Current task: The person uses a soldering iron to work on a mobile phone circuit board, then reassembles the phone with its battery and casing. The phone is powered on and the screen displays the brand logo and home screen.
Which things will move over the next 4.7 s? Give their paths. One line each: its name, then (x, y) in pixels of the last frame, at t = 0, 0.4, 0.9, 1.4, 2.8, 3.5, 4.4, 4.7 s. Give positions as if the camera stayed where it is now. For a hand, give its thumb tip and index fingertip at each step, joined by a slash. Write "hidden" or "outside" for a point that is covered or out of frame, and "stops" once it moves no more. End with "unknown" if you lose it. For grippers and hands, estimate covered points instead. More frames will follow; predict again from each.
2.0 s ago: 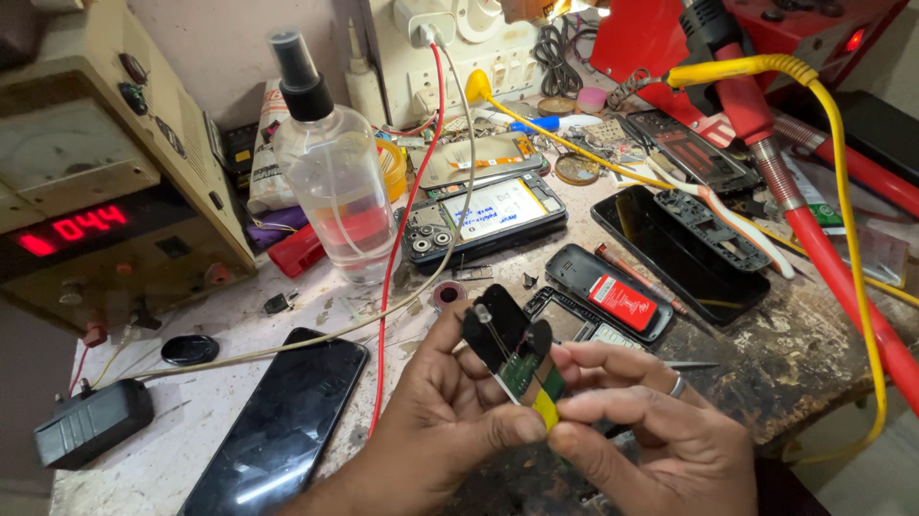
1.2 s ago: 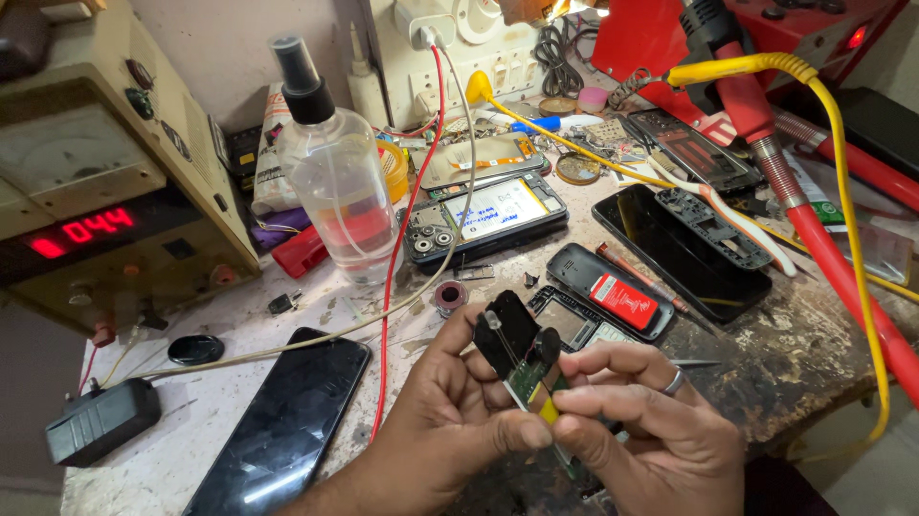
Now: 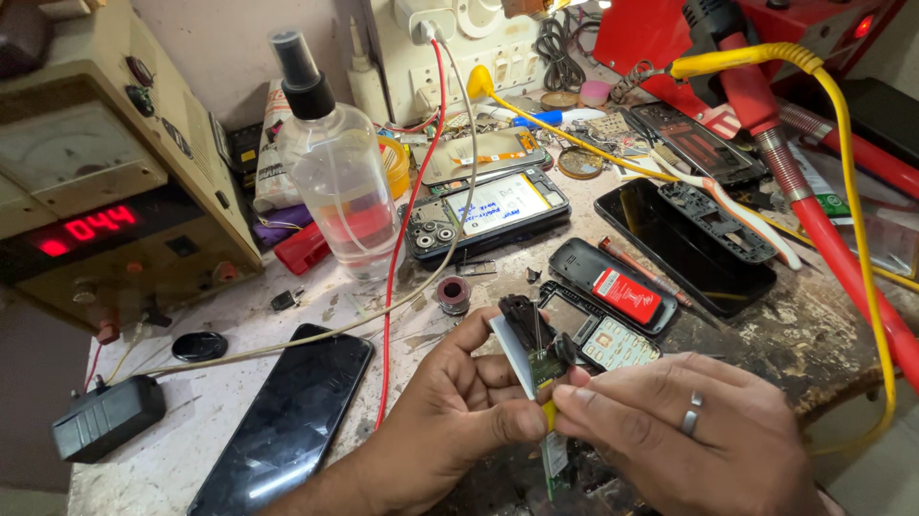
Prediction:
keypad phone circuit board with screen: (543, 387) (547, 399) (543, 394) (504, 339) (511, 342) (526, 359) (531, 371) (531, 372)
thin metal tweezers: (699, 357) (699, 357) (699, 357) hidden (782, 453) (695, 423) (679, 462) (674, 471)
left hand: (540, 414)/(543, 314) (548, 430)/(549, 335) (535, 423)/(555, 322) (508, 361)/(506, 289) (510, 353)/(517, 297) (513, 367)/(543, 323) (523, 386)/(555, 343) (525, 386)/(558, 338)
right hand: (572, 420)/(565, 387) (603, 468)/(573, 410) (593, 408)/(599, 375) (677, 346)/(676, 319) (785, 454)/(786, 425) (613, 404)/(634, 410) (581, 420)/(597, 418) (592, 427)/(601, 425)

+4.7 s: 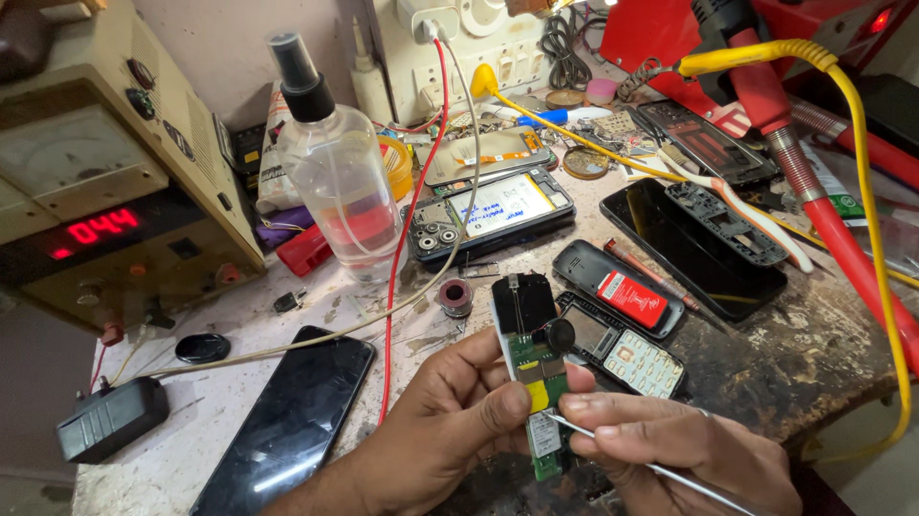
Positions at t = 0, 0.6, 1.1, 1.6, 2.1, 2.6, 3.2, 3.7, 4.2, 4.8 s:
keypad phone circuit board with screen: (534, 376) (539, 388) (538, 385) (535, 389) (539, 393) (538, 394) (540, 401) (539, 400) (533, 383) (506, 346)
thin metal tweezers: (679, 479) (706, 445) (692, 442) (647, 442) (645, 459) (653, 458) (659, 443) (665, 444) (662, 318) (661, 245)
left hand: (527, 391)/(562, 341) (529, 414)/(566, 360) (532, 405)/(572, 352) (526, 409)/(562, 367) (525, 415)/(568, 364) (526, 415)/(572, 369) (524, 425)/(575, 380) (526, 424)/(578, 381) (523, 408)/(560, 361) (516, 362)/(526, 332)
right hand: (596, 432)/(605, 431) (592, 423)/(608, 422) (620, 406)/(610, 392) (563, 435)/(613, 429) (553, 425)/(613, 441) (556, 419)/(615, 448) (563, 438)/(623, 442) (564, 439)/(624, 439) (655, 364)/(675, 379) (674, 276)/(686, 257)

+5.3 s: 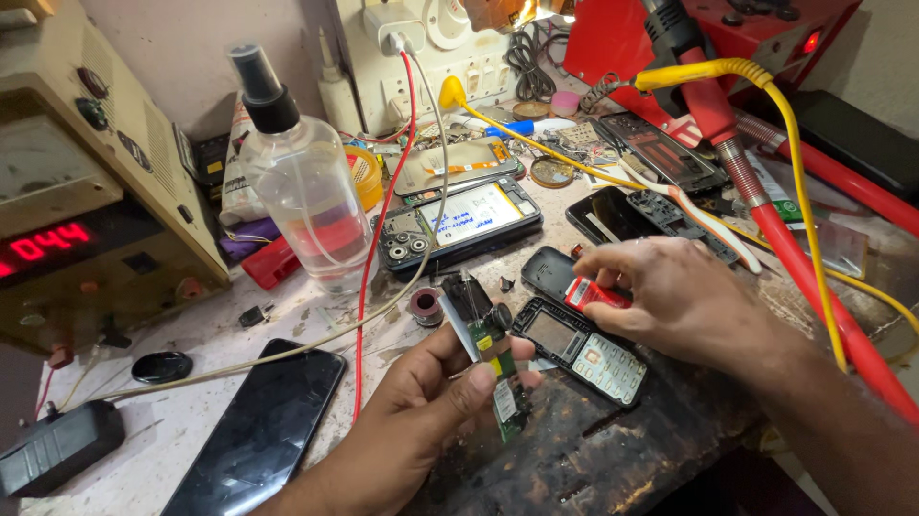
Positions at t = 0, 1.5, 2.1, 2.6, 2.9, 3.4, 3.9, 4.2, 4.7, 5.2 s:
keypad phone circuit board with screen: (490, 353) (492, 358) (474, 334) (470, 330) (471, 336) (449, 322) (470, 335) (478, 336) (493, 348) (496, 346)
red phone battery: (596, 298) (538, 391) (509, 368) (502, 370) (505, 377) (476, 351) hidden hidden hidden hidden
left hand: (489, 370)/(512, 334) (497, 377)/(528, 348) (474, 362)/(508, 334) (468, 363)/(503, 329) (480, 367)/(506, 326) (478, 354)/(470, 313) (493, 371)/(483, 321) (492, 367)/(479, 330) (502, 373)/(499, 363) (505, 372)/(502, 364)
right hand: (576, 316)/(575, 270) (549, 364)/(536, 322) (507, 342)/(507, 320) (501, 344)/(509, 320) (506, 352)/(512, 327) (466, 397)/(485, 345) (496, 364)/(483, 353) (508, 367)/(489, 354) (522, 388)/(505, 368) (543, 382)/(518, 357)

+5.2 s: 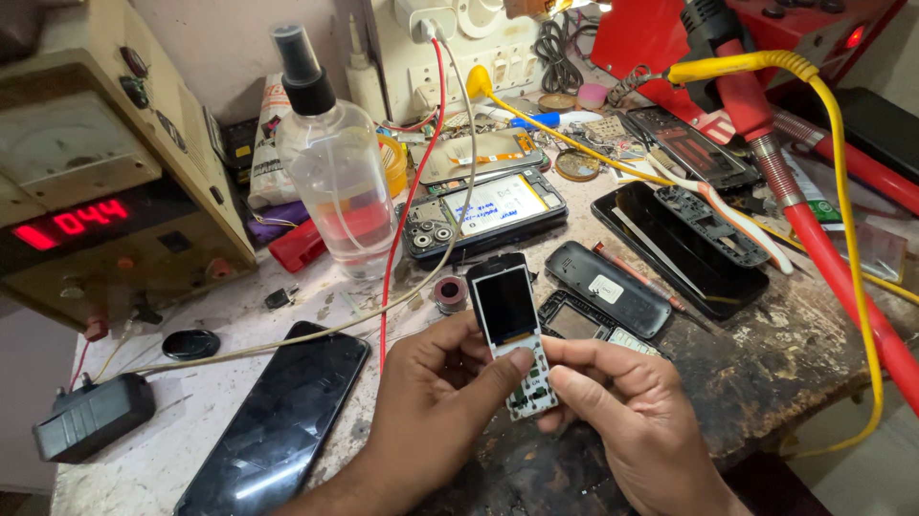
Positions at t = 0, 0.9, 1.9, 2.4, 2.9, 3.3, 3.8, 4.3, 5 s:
keypad phone circuit board with screen: (514, 338) (519, 342) (539, 328) (542, 333) (546, 337) (542, 340) stops
left hand: (524, 365)/(521, 356) (533, 371)/(520, 375) (549, 358)/(541, 357) (554, 365)/(543, 369) (559, 367)/(544, 374) (552, 367)/(547, 364) (546, 371)/(538, 367) (548, 359)/(545, 357) (551, 361)/(548, 356)
right hand: (560, 376)/(535, 350) (556, 372)/(544, 359) (573, 359)/(565, 353) (575, 361)/(569, 352) (581, 368)/(575, 356) (569, 395)/(562, 358) (560, 392)/(558, 365) (557, 382)/(553, 357) (560, 379)/(557, 357)

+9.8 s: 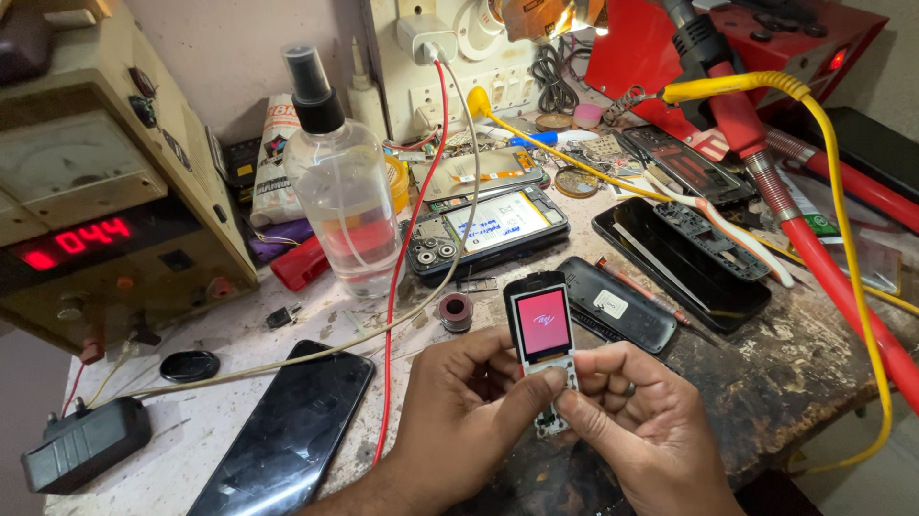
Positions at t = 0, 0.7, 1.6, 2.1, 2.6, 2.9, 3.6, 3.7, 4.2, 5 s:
left hand: (558, 380)/(554, 372) (557, 381)/(557, 371) (560, 378)/(560, 376) (566, 388)/(557, 390) (563, 388)/(560, 385) (565, 387)/(564, 378) (561, 384)/(560, 376) (560, 383)/(559, 375) stops
right hand: (568, 399)/(568, 375) (567, 399)/(568, 373) (587, 397)/(575, 369) (584, 391)/(578, 376) (587, 390)/(579, 375) (585, 390)/(576, 373) (586, 390)/(576, 372) (585, 395)/(578, 375) (572, 400)/(570, 378) (570, 402)/(568, 378)

